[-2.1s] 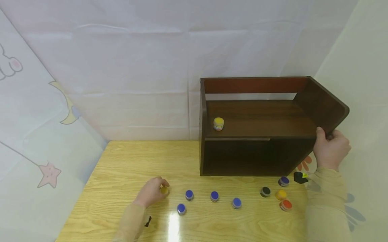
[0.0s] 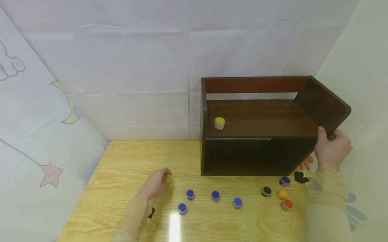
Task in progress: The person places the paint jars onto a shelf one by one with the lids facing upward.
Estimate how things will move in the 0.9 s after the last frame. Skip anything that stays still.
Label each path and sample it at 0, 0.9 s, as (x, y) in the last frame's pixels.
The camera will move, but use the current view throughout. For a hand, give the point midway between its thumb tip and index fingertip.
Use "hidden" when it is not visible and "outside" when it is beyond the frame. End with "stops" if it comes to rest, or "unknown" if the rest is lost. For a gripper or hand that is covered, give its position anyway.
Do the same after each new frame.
yellow paint jar: (167, 179) (180, 158)
left hand: (173, 181) (189, 160)

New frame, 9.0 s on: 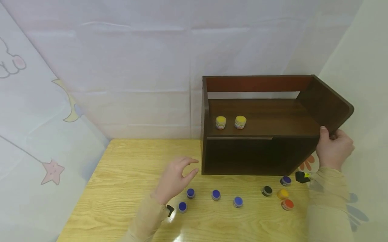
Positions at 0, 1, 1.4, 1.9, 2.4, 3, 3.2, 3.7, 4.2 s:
blue paint jar: (182, 207) (183, 207) (183, 207) (183, 207) (183, 206) (183, 198) (182, 193) (184, 183) (187, 178)
left hand: (202, 166) (192, 207) (190, 209) (191, 209) (191, 208) (190, 201) (190, 195) (193, 186) (195, 180)

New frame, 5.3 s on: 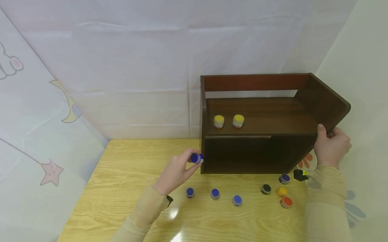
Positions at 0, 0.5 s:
blue paint jar: (196, 159) (205, 145)
left hand: (204, 160) (212, 147)

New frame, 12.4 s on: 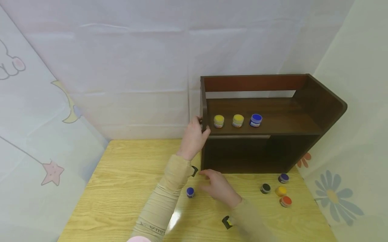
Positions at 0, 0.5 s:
right hand: (202, 181) (192, 192)

